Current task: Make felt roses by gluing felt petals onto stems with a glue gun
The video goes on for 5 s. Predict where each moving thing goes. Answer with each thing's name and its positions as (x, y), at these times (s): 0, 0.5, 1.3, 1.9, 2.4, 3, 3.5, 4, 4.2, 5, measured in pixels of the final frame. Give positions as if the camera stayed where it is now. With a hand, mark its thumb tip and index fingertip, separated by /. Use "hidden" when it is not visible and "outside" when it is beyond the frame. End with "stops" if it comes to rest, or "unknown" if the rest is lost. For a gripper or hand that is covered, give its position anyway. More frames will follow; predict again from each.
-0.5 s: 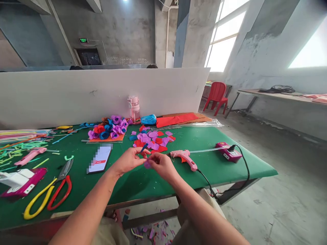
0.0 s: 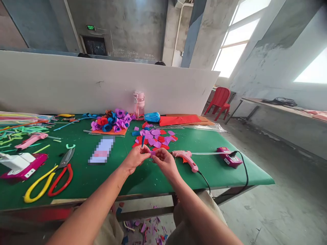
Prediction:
pink hot glue gun: (186, 157) (186, 157) (188, 157) (190, 142) (169, 158) (162, 162) stops
wire stem with blue felt bud: (143, 143) (139, 142) (153, 151) (150, 152) stops
purple felt petal: (153, 154) (151, 155) (153, 165) (148, 168) stops
left hand: (152, 155)/(149, 155) (153, 153)/(151, 153) (154, 164)/(153, 165) (148, 165)/(149, 165) (145, 165)/(147, 166) stops
right hand: (152, 156)/(155, 154) (152, 156)/(154, 153) (191, 158)/(195, 163) (192, 149)/(187, 149) (169, 164)/(169, 168) (162, 168)/(157, 164) (160, 169)/(156, 166) (159, 169)/(156, 167) (159, 169)/(157, 167) (161, 168)/(158, 167)

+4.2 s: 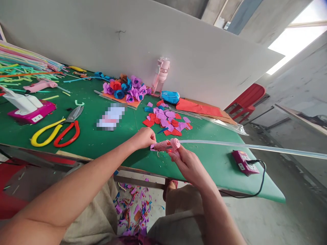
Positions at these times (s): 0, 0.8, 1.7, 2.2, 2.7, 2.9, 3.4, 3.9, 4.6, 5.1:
pink hot glue gun: (170, 145) (172, 145) (180, 144) (171, 145) (176, 145) (177, 145) (171, 146) (176, 146) (197, 149) (202, 152)
wire stem with blue felt bud: (160, 131) (161, 131) (162, 131) (161, 131) (161, 131) (161, 132) (162, 131) (161, 131) (159, 116) (163, 116)
purple felt petal: (152, 147) (153, 147) (154, 147) (153, 147) (155, 146) (154, 147) (153, 147) (155, 146) (162, 137) (161, 136)
left hand: (153, 143)/(154, 147) (154, 144)/(155, 146) (154, 143)/(154, 145) (154, 143)/(155, 146) (154, 143)/(155, 146) (154, 143)/(155, 145) (153, 143)/(155, 146) (154, 143)/(155, 145) (166, 132)/(162, 134) (164, 130)/(162, 133)
right hand: (172, 152)/(167, 149) (174, 152)/(169, 150) (181, 151)/(176, 149) (174, 153)/(170, 149) (178, 152)/(174, 151) (180, 152)/(176, 151) (173, 153)/(171, 151) (178, 153)/(175, 151) (201, 144)/(203, 153) (165, 131)/(162, 136)

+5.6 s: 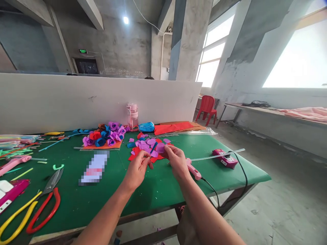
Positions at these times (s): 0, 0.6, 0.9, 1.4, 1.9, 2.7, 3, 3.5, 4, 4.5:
left hand: (150, 157)/(151, 160) (156, 158)/(154, 160) (158, 160)/(156, 162) stops

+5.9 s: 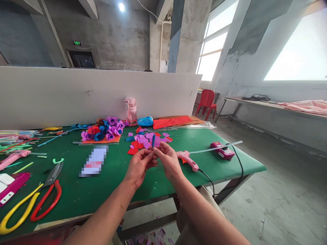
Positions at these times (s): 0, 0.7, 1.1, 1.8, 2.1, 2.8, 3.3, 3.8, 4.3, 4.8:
wire stem with blue felt bud: (153, 143) (149, 146) (148, 147) stops
purple felt petal: (157, 142) (153, 145) (152, 146) (152, 146) stops
left hand: (156, 153)/(154, 154) (148, 149)/(149, 152) (146, 148)/(147, 149) (147, 150)/(148, 149) (146, 150)/(147, 150) (148, 153)/(147, 151) (150, 152)/(149, 152) (150, 152)/(148, 153) (149, 151)/(147, 151) (149, 151)/(147, 150)
right hand: (153, 148)/(155, 146) (150, 153)/(155, 149) (150, 155)/(156, 151) (150, 154)/(155, 151) (151, 155)/(156, 151) (150, 157)/(153, 151) (148, 155)/(152, 151) (147, 157)/(151, 152) (148, 154)/(149, 155) (148, 154)/(150, 156)

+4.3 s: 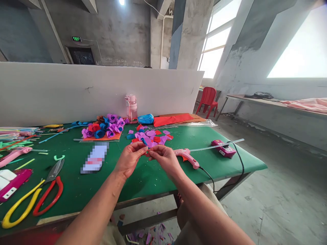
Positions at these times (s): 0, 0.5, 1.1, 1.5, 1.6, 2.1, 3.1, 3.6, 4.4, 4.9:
wire stem with blue felt bud: (146, 144) (147, 145) (148, 146) (148, 146) (147, 146) (147, 146) (145, 146) (148, 146) (151, 146) (155, 147)
purple felt petal: (149, 142) (150, 143) (150, 144) (149, 143) (148, 143) (148, 143) (147, 143) (150, 143) (152, 145) (155, 147)
left hand: (149, 148)/(147, 148) (149, 148)/(147, 147) (150, 149)/(149, 149) (150, 150)/(151, 150) (150, 150)/(151, 150) (150, 150)/(150, 151) (150, 150)/(146, 151) (151, 150)/(152, 150) (154, 151)/(153, 153) (158, 155)/(157, 154)
right hand: (148, 151)/(150, 152) (149, 152)/(150, 153) (149, 152)/(150, 154) (149, 152)/(150, 155) (150, 152)/(150, 156) (150, 153)/(149, 158) (148, 154)/(148, 156) (150, 152)/(150, 156) (157, 144)/(156, 148) (158, 146)/(159, 150)

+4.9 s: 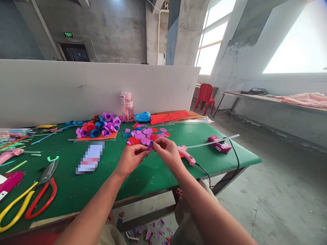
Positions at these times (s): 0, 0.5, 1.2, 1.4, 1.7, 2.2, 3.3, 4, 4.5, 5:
wire stem with blue felt bud: (150, 146) (148, 145) (151, 146) (149, 146) (149, 146) (142, 140) (137, 117) (138, 124) (139, 130) (142, 148)
purple felt petal: (150, 145) (148, 143) (151, 145) (149, 145) (149, 143) (143, 137) (137, 117) (139, 123) (139, 128) (143, 146)
purple felt petal: hidden hidden hidden hidden hidden hidden hidden hidden (148, 141) (147, 159)
left hand: (153, 153)/(152, 153) (152, 150)/(151, 153) (153, 152)/(154, 154) (153, 153)/(151, 153) (152, 152)/(150, 154) (141, 146)/(143, 149) (142, 125)/(141, 126) (142, 130)/(137, 132) (149, 138)/(144, 140) (149, 158)/(146, 159)
right hand: (153, 144)/(154, 148) (152, 143)/(152, 146) (155, 139)/(153, 146) (158, 136)/(151, 145) (156, 138)/(153, 144) (150, 144)/(147, 153) (144, 173)/(144, 178) (143, 170)/(143, 175) (156, 148)/(155, 146) (168, 152)/(167, 154)

